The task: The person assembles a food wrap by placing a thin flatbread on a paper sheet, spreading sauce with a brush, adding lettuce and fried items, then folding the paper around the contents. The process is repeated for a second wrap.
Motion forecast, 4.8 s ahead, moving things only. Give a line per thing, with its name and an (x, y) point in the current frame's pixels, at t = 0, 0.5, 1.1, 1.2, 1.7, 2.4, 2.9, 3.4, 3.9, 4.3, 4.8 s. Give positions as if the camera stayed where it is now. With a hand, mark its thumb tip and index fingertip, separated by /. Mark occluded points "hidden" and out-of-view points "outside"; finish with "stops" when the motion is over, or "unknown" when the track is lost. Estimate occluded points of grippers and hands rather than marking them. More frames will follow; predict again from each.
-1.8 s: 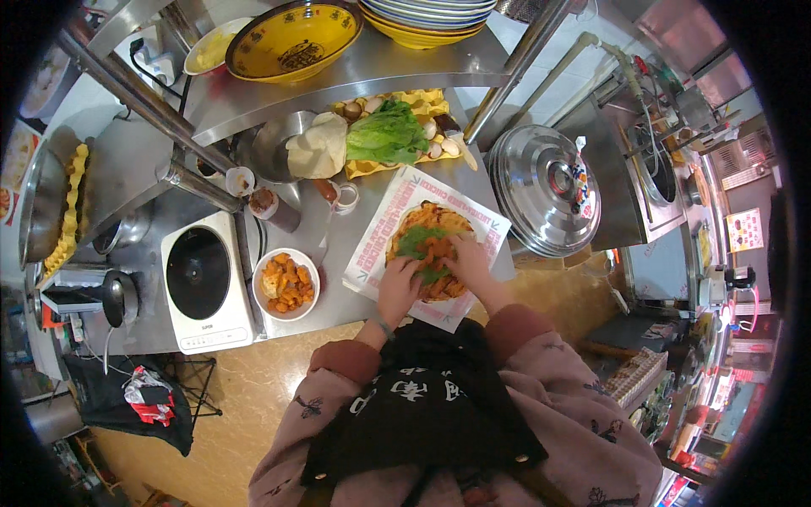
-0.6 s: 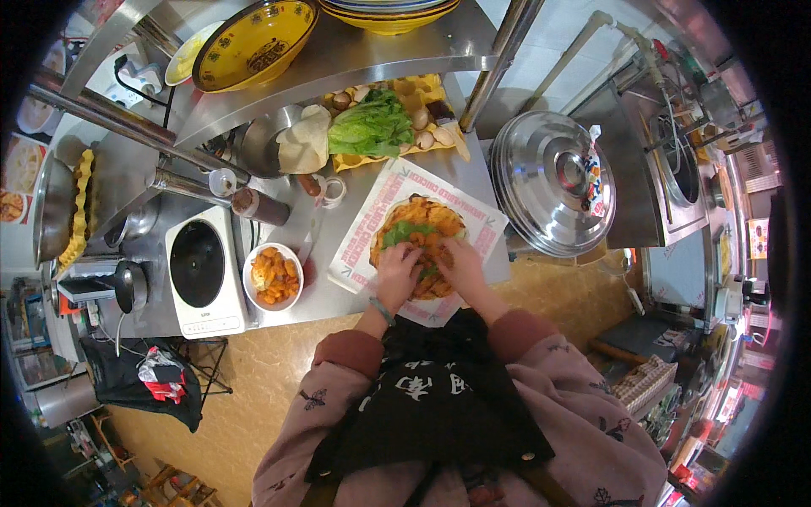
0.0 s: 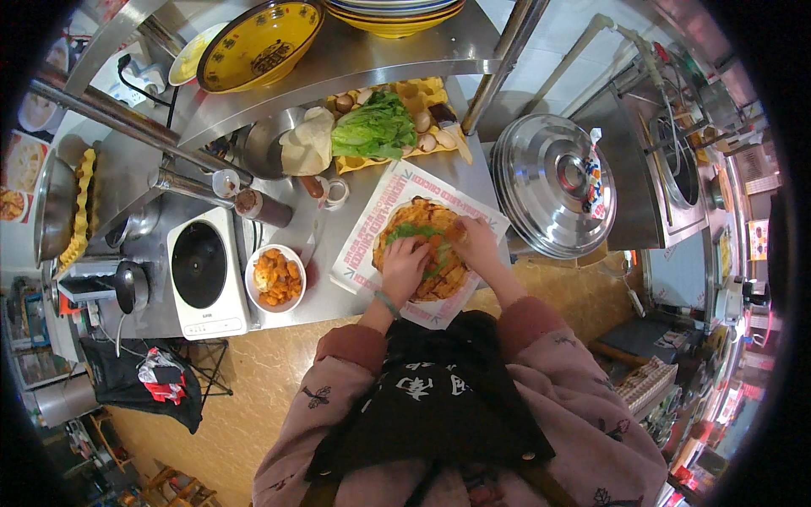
flatbread wrap with lettuce and fried chicken: (422, 250) (423, 249) (426, 250) (426, 250) (426, 244) (427, 238) (425, 236) (424, 233) (412, 228) (411, 230) (419, 221)
left hand: (426, 258)/(430, 245) (415, 251)/(422, 236) (384, 247)/(392, 237) (390, 245)/(398, 236) (409, 265)/(411, 253) (429, 245)/(431, 236) (428, 263)/(434, 249) (437, 239)/(440, 235) (429, 252)/(429, 228) (421, 261)/(428, 241) (425, 246)/(426, 224)
right hand: (455, 241)/(456, 226) (459, 283)/(461, 276) (441, 304)/(439, 300) (440, 301)/(438, 299) (444, 292)/(444, 286) (444, 282)/(444, 277) (444, 279)/(444, 271) (446, 275)/(447, 269) (435, 233)/(436, 227) (435, 238)/(435, 226) (440, 246)/(437, 232)

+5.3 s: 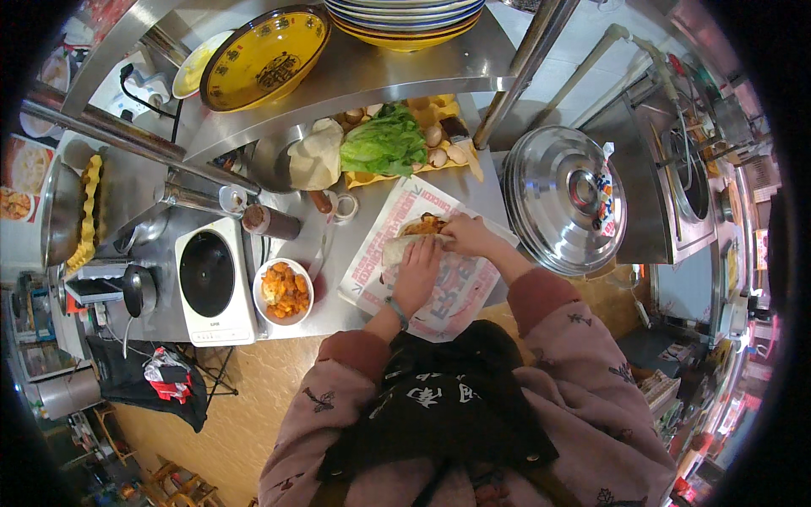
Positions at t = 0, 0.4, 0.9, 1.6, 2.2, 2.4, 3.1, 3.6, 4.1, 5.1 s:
flatbread wrap with lettuce and fried chicken: (418, 242) (424, 240) (425, 237) (426, 233) (424, 237) (425, 239) (428, 233) (427, 232) (429, 227) (424, 232)
left hand: (436, 267)/(436, 241) (432, 255)/(431, 230) (427, 253)/(425, 221) (429, 254)/(407, 231) (416, 258)/(413, 237) (415, 260)/(411, 238) (426, 254)/(423, 225) (430, 247)/(422, 224) (429, 247)/(426, 217) (418, 241)/(415, 218)
right hand: (444, 250)/(445, 238) (445, 254)/(442, 232) (438, 250)/(434, 234) (435, 245)/(430, 231) (441, 251)/(431, 235) (440, 253)/(431, 236) (432, 191)/(437, 183) (428, 195)/(437, 189) (439, 195)/(442, 195) (442, 259)/(436, 255)

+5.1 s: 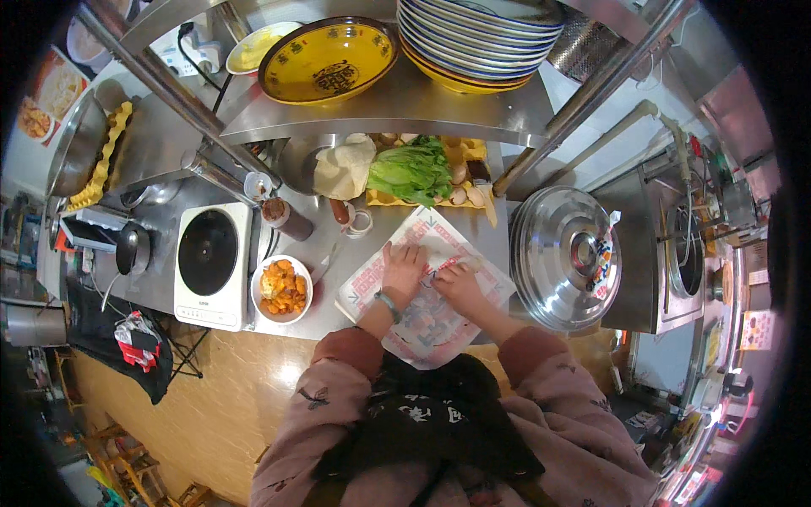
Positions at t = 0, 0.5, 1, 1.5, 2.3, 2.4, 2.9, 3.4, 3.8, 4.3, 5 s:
flatbread wrap with lettuce and fried chicken: (428, 262) (433, 268) (431, 266) (423, 274) (429, 283) (429, 285) (436, 293) (440, 289) (443, 290) (442, 297) (437, 294)
printed wrapping paper sheet: (428, 279) (428, 283) (428, 280) (422, 282) (426, 287) (427, 288) (430, 290) stops
left hand: (421, 270)/(423, 247) (423, 282)/(432, 258) (423, 283)/(429, 258) (416, 288)/(425, 259) (420, 295)/(423, 275) (424, 297)/(428, 278) (436, 308)/(440, 281) (447, 309)/(471, 291) (454, 304)/(468, 289) (449, 291)/(455, 289) (443, 311)/(440, 287)
right hand: (440, 291)/(435, 287) (441, 281)/(442, 268) (434, 283)/(436, 263) (425, 285)/(430, 263) (437, 290)/(438, 276) (437, 287)/(437, 277) (444, 299)/(446, 281) (498, 284)/(494, 278) (487, 289)/(491, 285) (443, 310)/(446, 299) (459, 314)/(470, 314)

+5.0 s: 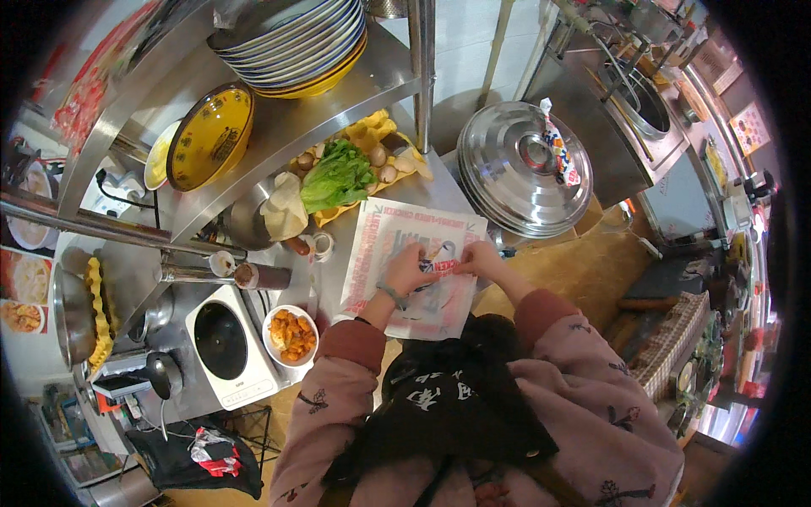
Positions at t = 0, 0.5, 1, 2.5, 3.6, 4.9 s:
flatbread wrap with lettuce and fried chicken: (424, 267) (419, 272) (415, 279) (416, 280) (421, 280) (394, 291)
printed wrapping paper sheet: (424, 267) (419, 272) (412, 279) (416, 280) (421, 280) (394, 291)
left hand: (437, 278)/(423, 259) (428, 282)/(418, 261) (422, 287)/(415, 267) (414, 294)/(404, 276) (414, 292)/(410, 271) (411, 285)/(394, 268)
right hand: (455, 273)/(465, 267) (434, 281)/(427, 261) (433, 281)/(423, 267) (431, 282)/(422, 263) (434, 282)/(421, 263) (422, 285)/(408, 239)

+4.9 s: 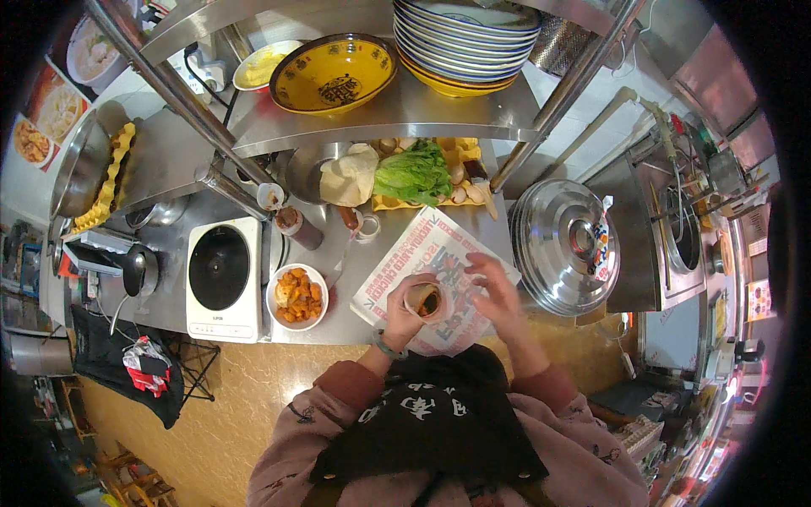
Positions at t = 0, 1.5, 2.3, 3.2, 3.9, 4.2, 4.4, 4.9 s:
flatbread wrap with lettuce and fried chicken: (424, 300) (433, 318) (395, 375) (395, 326) (344, 275) stops
printed wrapping paper sheet: (424, 300) (439, 319) (400, 369) (399, 326) (344, 273) stops
left hand: (442, 303)/(434, 281) (427, 328)/(428, 305) (408, 361)/(426, 371) (384, 340)/(385, 316) (356, 278)/(355, 273) (360, 287)/(360, 277) (365, 296)/(366, 284) (362, 290)/(363, 274)
right hand: (463, 307)/(470, 262) (484, 337)/(494, 345) (468, 313)/(449, 312) (446, 321)/(457, 328) (370, 268)/(368, 256) (371, 265)/(365, 254) (377, 268)/(372, 262) (402, 237)/(399, 238)

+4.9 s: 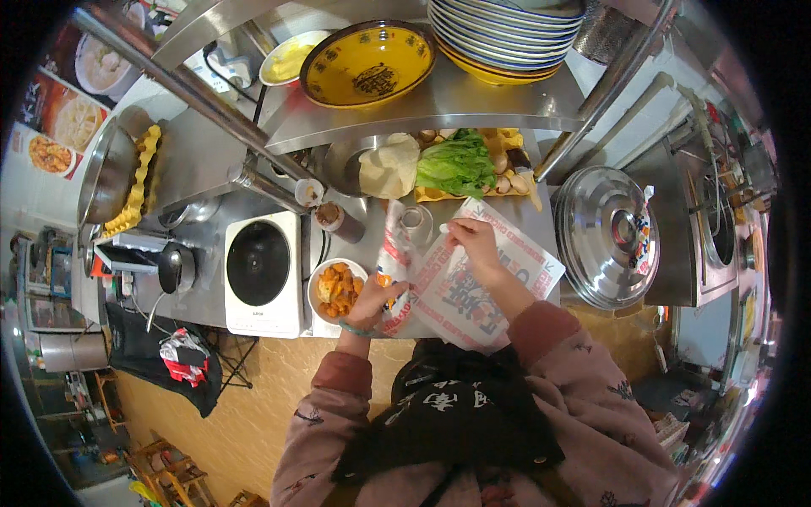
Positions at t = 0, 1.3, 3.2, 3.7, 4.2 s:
flatbread wrap with lettuce and fried chicken: (393, 270) (410, 271) (593, 253) (652, 224) (636, 217)
printed wrapping paper sheet: (393, 267) (407, 268) (593, 250) (652, 222) (636, 217)
left hand: (406, 285)/(407, 268) (444, 246)/(445, 232) (534, 281)/(533, 261) (515, 274)/(518, 264) (486, 287)/(487, 276)
right hand: (446, 229)/(443, 231) (473, 252)/(478, 227) (541, 283)/(545, 270) (623, 237)/(642, 232) (623, 240)/(632, 235)

